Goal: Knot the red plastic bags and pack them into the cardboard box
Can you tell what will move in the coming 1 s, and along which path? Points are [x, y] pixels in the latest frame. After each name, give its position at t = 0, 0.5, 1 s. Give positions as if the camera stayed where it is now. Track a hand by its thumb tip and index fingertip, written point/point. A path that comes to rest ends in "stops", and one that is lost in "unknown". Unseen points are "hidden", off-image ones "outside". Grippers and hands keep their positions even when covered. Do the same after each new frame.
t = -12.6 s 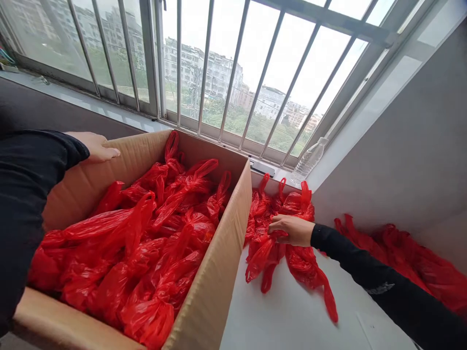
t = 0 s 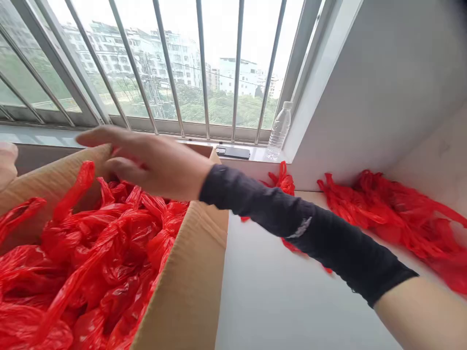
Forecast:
cardboard box: hidden [126, 243] [137, 272]
knotted red plastic bag: hidden [244, 197] [261, 193]
right hand: [131, 156]/[95, 156] [255, 198]/[256, 196] [243, 192]/[245, 195]

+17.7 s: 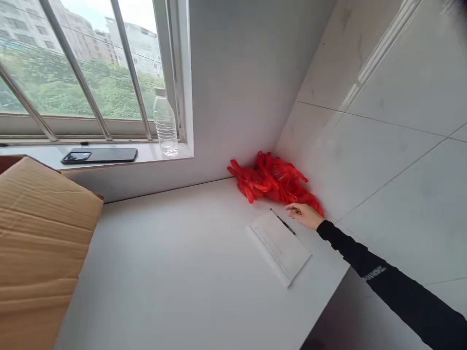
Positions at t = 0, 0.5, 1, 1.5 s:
black pen: [283, 222] [283, 222] [294, 222] [312, 236]
right hand: [287, 212]/[284, 211] [289, 223]/[289, 222] [298, 225]/[299, 227] [313, 236]/[311, 237]

